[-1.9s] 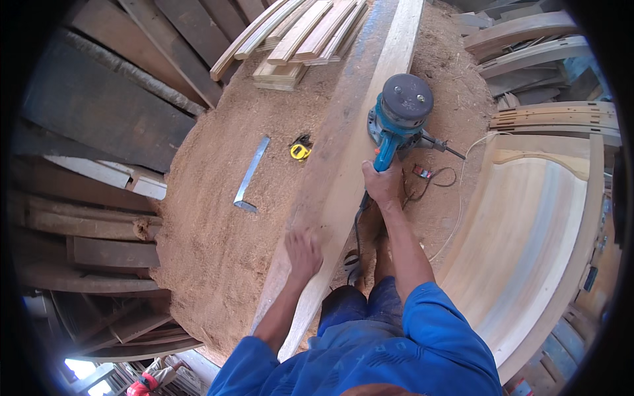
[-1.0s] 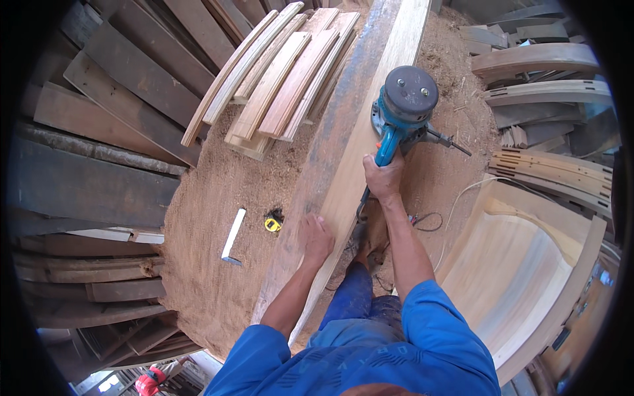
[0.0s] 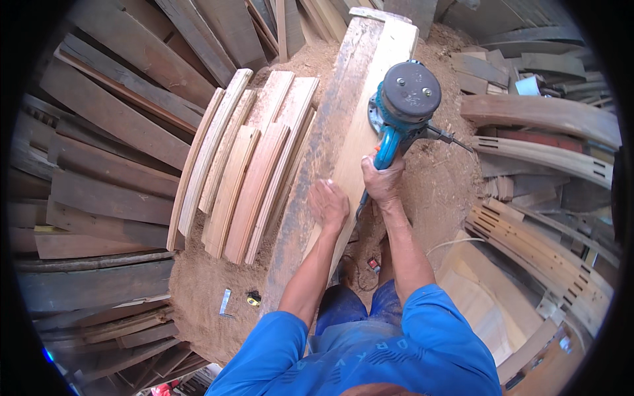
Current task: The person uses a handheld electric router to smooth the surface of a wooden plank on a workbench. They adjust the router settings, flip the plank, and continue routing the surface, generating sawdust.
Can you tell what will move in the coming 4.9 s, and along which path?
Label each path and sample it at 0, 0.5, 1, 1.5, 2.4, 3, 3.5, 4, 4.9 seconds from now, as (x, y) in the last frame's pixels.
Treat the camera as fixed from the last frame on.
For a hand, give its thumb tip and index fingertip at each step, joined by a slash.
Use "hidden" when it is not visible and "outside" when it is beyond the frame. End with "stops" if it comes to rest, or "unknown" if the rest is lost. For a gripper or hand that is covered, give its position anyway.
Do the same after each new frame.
teal electric router with wooden fence: (406, 104) (424, 19) (458, 61) (439, 196) (446, 211) (433, 204) (432, 178) (415, 169) (421, 192)
long pale plank with mortise slots: (345, 188) (345, 188) (345, 188) (341, 185) (313, 220) (296, 260) (297, 281) (298, 282) (307, 210)
left hand: (329, 182)/(323, 185) (330, 194)/(325, 195) (328, 189)/(324, 192) (329, 185)/(314, 184) (330, 204)/(325, 166) (320, 242)/(307, 219) (326, 233)/(318, 212) (327, 221)/(316, 205) (430, 268)/(433, 268)
right hand: (367, 158)/(377, 144) (400, 54)/(406, 46) (456, 60)/(457, 64) (447, 190)/(444, 196) (453, 209)/(454, 212) (443, 198)/(443, 201) (438, 163)/(439, 169) (422, 152)/(424, 159) (439, 188)/(437, 191)

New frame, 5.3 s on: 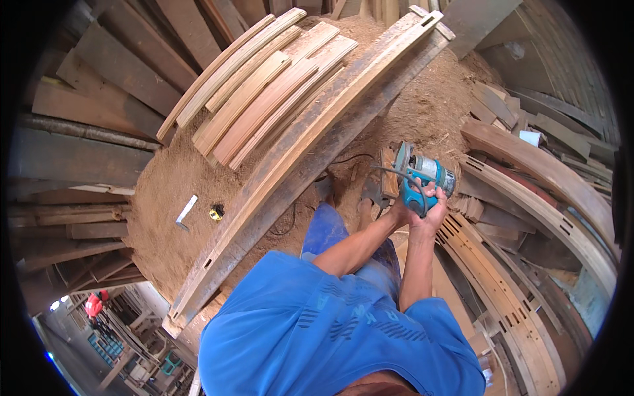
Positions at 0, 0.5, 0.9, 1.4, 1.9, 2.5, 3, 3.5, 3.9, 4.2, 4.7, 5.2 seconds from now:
teal electric router with wooden fence: (420, 176) (450, 188) (422, 185) (398, 206) (392, 214) (364, 234) (348, 237) (353, 235) (355, 232) (351, 227) (330, 241) (318, 238)
left hand: (416, 178)/(428, 187) (414, 185)/(433, 193) (378, 177)/(396, 181) (364, 184)/(381, 187) (363, 196)/(380, 197) (343, 216)/(360, 203) (335, 243)/(344, 223) (339, 253)/(351, 232) (344, 247)/(352, 230) (339, 223)/(347, 208) (307, 231)/(330, 209) (292, 233)/(316, 204)
right hand: (439, 187)/(435, 184) (432, 238)/(430, 216) (477, 248)/(482, 224) (471, 195)/(453, 195) (456, 208)/(443, 209) (422, 248)/(413, 253) (412, 237)/(396, 235) (407, 236)/(397, 226) (408, 225)/(398, 217) (418, 235)/(402, 241) (395, 251)/(386, 257) (388, 242)/(381, 249)

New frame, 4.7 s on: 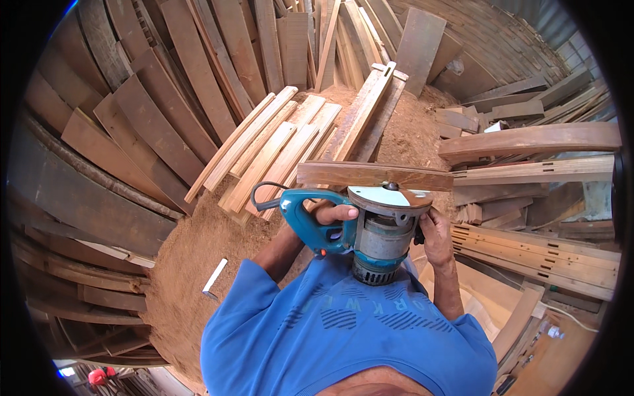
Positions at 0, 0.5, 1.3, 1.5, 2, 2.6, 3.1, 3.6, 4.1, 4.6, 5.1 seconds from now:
left hand: (358, 207)/(366, 200) (348, 211)/(356, 196) (350, 222)/(357, 194) (351, 221)/(356, 197) (349, 219)/(352, 198) (353, 222)/(353, 188) (354, 216)/(358, 191) (353, 218)/(358, 192) (353, 220)/(352, 187) (353, 219)/(357, 189) (373, 231)/(381, 192)
right hand: (421, 212)/(417, 226) (414, 207)/(411, 218) (416, 212)/(407, 217) (416, 212)/(408, 218) (415, 211)/(407, 217) (415, 210)/(407, 216) (416, 209)/(408, 216) (415, 208)/(407, 216) (416, 209)/(408, 217) (415, 208)/(408, 216) (409, 194)/(412, 175)

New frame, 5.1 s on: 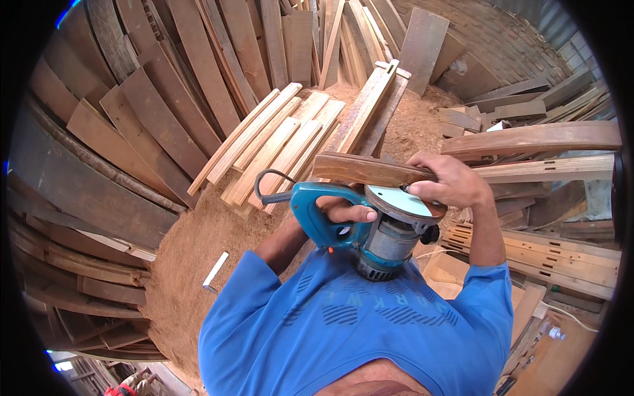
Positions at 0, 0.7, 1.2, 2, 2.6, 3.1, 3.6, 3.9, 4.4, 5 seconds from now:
teal electric router with wooden fence: (380, 223) (380, 225) (384, 226) (372, 216) (370, 213) (370, 214) (372, 215) stops
right hand: (413, 183)/(417, 165) (410, 193)/(404, 173) (417, 192)/(409, 174) (420, 239)/(419, 219) (413, 225)/(417, 206) (423, 227)/(414, 206) (405, 249)/(387, 218) (403, 260)/(393, 229) (476, 177)/(464, 178) (427, 215)/(420, 207)

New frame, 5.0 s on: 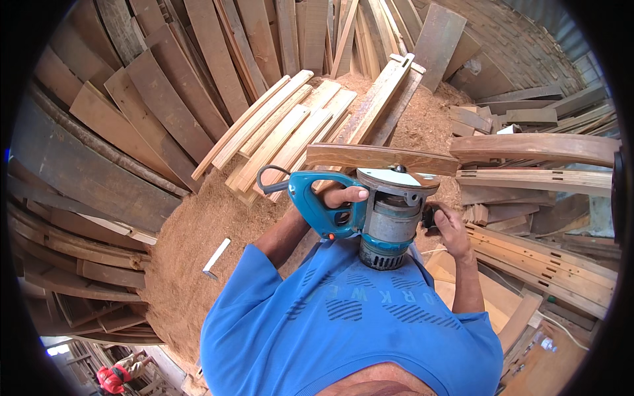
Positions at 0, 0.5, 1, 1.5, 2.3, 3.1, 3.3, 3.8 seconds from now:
left hand: (366, 193)/(372, 166) (364, 195)/(372, 170) (360, 202)/(369, 177) (366, 209)/(371, 181) (369, 211)/(378, 183) (371, 211)/(378, 194) (375, 215)/(382, 197) (376, 206)/(383, 190)
right hand: (434, 215)/(426, 206) (424, 226)/(426, 209) (421, 220)/(425, 200) (426, 227)/(430, 214) (424, 229)/(424, 213) (422, 220)/(426, 209) (426, 225)/(429, 213) (421, 221)/(426, 205)

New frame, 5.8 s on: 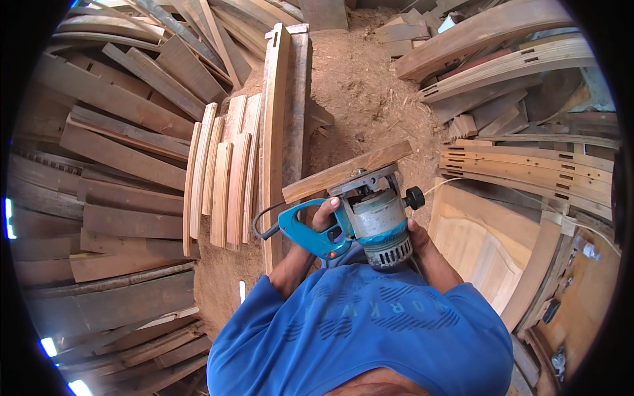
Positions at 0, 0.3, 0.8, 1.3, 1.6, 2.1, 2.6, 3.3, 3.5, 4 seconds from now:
teal electric router with wooden fence: (367, 211) (377, 199) (386, 186) (381, 177) (384, 163) (403, 147) stops
long pale plank with mortise slots: (272, 178) (272, 178) (272, 178) (272, 178) (272, 178) (267, 176) (264, 182) (267, 196) (268, 215) (282, 236)
left hand: (336, 199)/(362, 193) (354, 188)/(374, 186) (368, 175)/(382, 175) (367, 169)/(377, 175) (366, 184)/(368, 188) (273, 203)/(260, 198) (270, 206)/(257, 202) (287, 184)/(271, 169) (290, 196)/(272, 184) (306, 281)/(286, 263)
right hand: (412, 219)/(375, 212) (420, 213)/(387, 198) (404, 222)/(393, 218) (382, 191)/(374, 189) (388, 164)/(389, 168) (405, 143)/(407, 148) (412, 158)/(411, 163) (371, 150)/(373, 150) (329, 158)/(335, 152) (286, 180)/(297, 173)

